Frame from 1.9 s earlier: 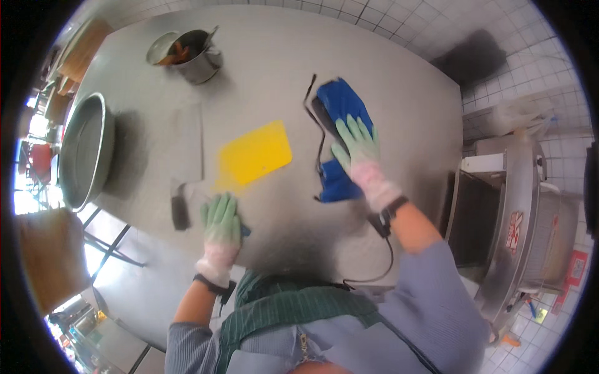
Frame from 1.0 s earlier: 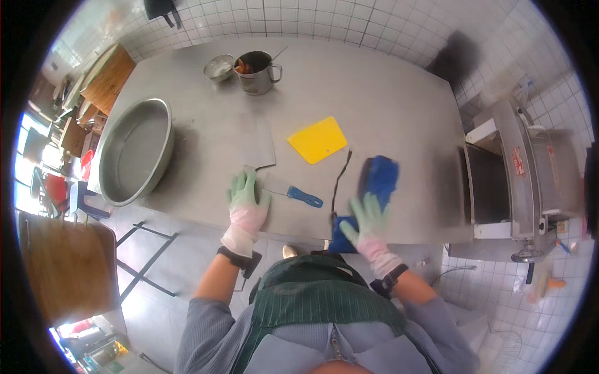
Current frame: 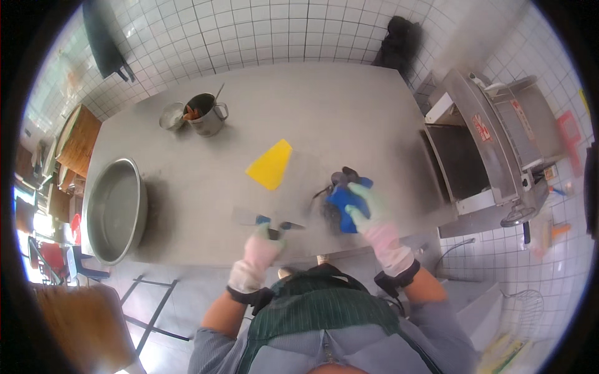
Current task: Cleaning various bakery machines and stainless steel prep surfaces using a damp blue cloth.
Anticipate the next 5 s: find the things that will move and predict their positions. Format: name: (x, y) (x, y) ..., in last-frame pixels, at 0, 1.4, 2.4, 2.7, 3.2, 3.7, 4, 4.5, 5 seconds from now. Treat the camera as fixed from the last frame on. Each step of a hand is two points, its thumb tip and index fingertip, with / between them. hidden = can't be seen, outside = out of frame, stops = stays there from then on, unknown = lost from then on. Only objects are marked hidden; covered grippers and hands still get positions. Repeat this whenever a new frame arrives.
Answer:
blue cloth with black trim: (348, 199) (392, 188) (392, 187) (400, 203) (400, 211) (392, 195) (401, 195) (403, 196) (390, 182)
black-handled cleaver: (295, 201) (343, 165) stops
steel mug with utensils: (205, 116) (205, 116) (387, 103) (461, 142) (451, 140) stops
small steel bowl: (173, 117) (173, 117) (173, 117) (173, 117) (173, 117) (173, 117) (173, 117) (176, 118) (331, 109)
left hand: (285, 236)/(276, 232) (262, 134)/(256, 128) (366, 135)/(363, 148) (435, 159)/(428, 163) (428, 155)/(424, 148) (249, 162)/(236, 147) (197, 154)/(191, 146) (172, 139)/(178, 138) (312, 128)/(318, 132)
right hand: (351, 212)/(356, 191) (415, 196)/(417, 187) (402, 208)/(408, 195) (399, 216)/(403, 199) (402, 214)/(404, 201) (406, 215)/(408, 202) (412, 212)/(419, 200) (407, 215)/(419, 202) (392, 198)/(397, 192)

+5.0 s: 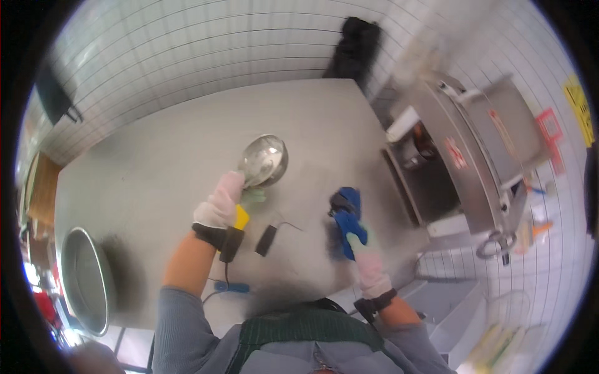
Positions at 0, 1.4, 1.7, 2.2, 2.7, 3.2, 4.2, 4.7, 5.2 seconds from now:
blue cloth with black trim: (347, 218) (360, 255) (369, 255) (353, 219) (332, 259) (335, 276) (330, 261) (329, 251) (298, 264)
yellow plastic dough scraper: (241, 218) (241, 218) (241, 218) (241, 218) (241, 218) (241, 218) (241, 218) (220, 214) (221, 213)
black-handled cleaver: (290, 208) (290, 208) (290, 208) (287, 206) (344, 220) (401, 194) (412, 189) stops
small steel bowl: (264, 161) (436, 199) (444, 203) stops
left hand: (251, 175)/(258, 176) (389, 202)/(391, 197) (399, 197)/(396, 186) (267, 238)/(257, 224) (305, 263)/(307, 257) (365, 219)/(357, 212) (268, 218)/(265, 203) (221, 232)/(218, 211) (218, 232)/(218, 208)
right hand: (351, 236)/(356, 227) (373, 252)/(369, 244) (386, 248)/(385, 241) (362, 229)/(370, 211) (341, 268)/(346, 251) (335, 273)/(338, 255) (339, 276)/(340, 257) (340, 260)/(346, 241) (313, 260)/(316, 248)

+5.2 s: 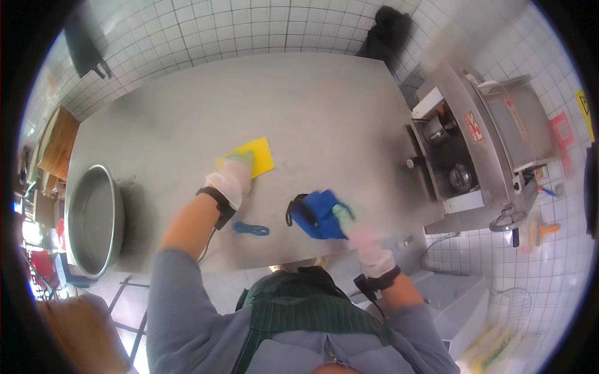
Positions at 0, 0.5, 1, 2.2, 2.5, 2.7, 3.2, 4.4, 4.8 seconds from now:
blue cloth with black trim: (320, 214) (317, 201) (318, 200) (355, 214) (363, 206) (358, 193) (367, 197) (383, 229) (401, 210)
yellow plastic dough scraper: (250, 158) (248, 155) (255, 159) (304, 238) (323, 211) (305, 191) (347, 186) (437, 188) (458, 173)
left hand: (242, 180)/(245, 157) (241, 169)/(247, 151) (267, 178)/(252, 153) (306, 254)/(311, 236) (307, 227)/(303, 215) (299, 186)/(301, 187) (335, 179)/(335, 183) (436, 175)/(440, 172) (356, 202)/(358, 187)
right hand: (336, 210)/(339, 200) (339, 217)/(341, 198) (319, 222)/(324, 194) (363, 232)/(360, 221) (380, 206)/(380, 199) (363, 208)/(365, 195) (370, 188)/(363, 176) (393, 226)/(390, 220) (409, 209)/(404, 206)

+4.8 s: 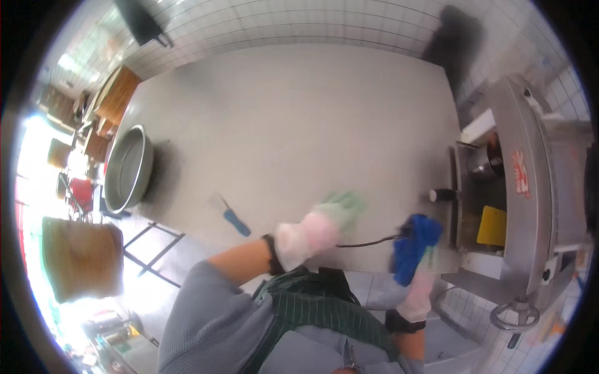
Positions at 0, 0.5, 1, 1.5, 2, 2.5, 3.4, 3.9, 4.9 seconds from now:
blue cloth with black trim: (415, 245) (298, 209) (279, 173) (316, 75) (350, 112) (297, 229) (288, 226) (252, 181) (356, 95)
blue-handled putty knife: (230, 216) (216, 211) (206, 213) (202, 215) (194, 220) (312, 201) hidden hidden hidden
left hand: (353, 222)/(362, 207) (240, 229)/(239, 219) (210, 225)/(202, 210) (200, 231)/(195, 214) (195, 229)/(196, 224) (307, 202)/(311, 200) (370, 204)/(368, 202) (184, 267)/(188, 262) (156, 226)/(169, 225)
right hand: (423, 247)/(421, 241) (298, 234)/(298, 214) (294, 189)/(284, 172) (324, 85)/(323, 73) (352, 131)/(353, 115) (293, 242)/(290, 226) (328, 225)/(329, 218) (269, 160)/(271, 151) (363, 91)/(368, 86)

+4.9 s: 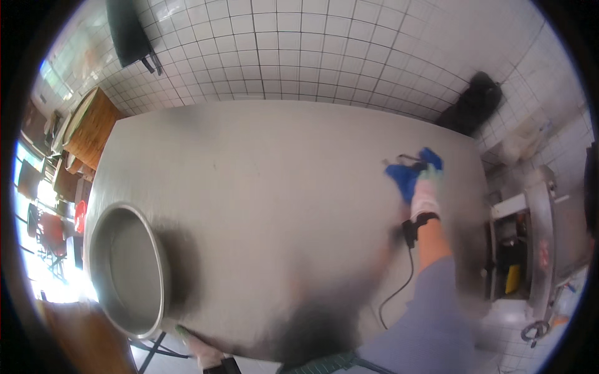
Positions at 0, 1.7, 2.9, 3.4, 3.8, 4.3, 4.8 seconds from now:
blue cloth with black trim: (414, 173) (244, 178) (202, 169) (430, 180) (428, 303) (420, 247) (465, 183)
left hand: (180, 324)/(192, 316) (169, 309)/(182, 306) (171, 310)/(184, 308) (170, 302)/(183, 299) (168, 298)/(181, 294) (173, 301)/(186, 296) (206, 295)/(218, 294)
right hand: (422, 172)/(425, 164) (252, 169)/(244, 163) (209, 169)/(205, 164) (437, 187)/(439, 179) (429, 314)/(439, 305) (433, 246)/(445, 240) (479, 188)/(485, 191)

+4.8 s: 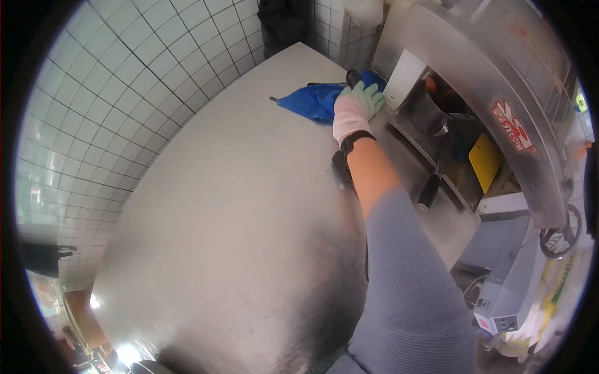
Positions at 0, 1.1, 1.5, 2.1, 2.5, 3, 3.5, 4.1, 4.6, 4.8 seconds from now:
blue cloth with black trim: (328, 99) (399, 257) outside (138, 300) (157, 315) outside (254, 367) (279, 322) (301, 347) outside
large steel basin: (152, 368) (152, 368) (152, 368) outside outside outside outside outside outside outside
left hand: outside/(228, 365) outside outside outside outside outside outside outside outside/(222, 372) outside/(226, 368)
right hand: (349, 88)/(362, 83) (404, 265)/(409, 251) outside (133, 295)/(128, 287) (162, 319)/(154, 312) outside (262, 366)/(253, 363) (306, 320)/(301, 301) (298, 344)/(295, 332) (302, 373)/(291, 370)

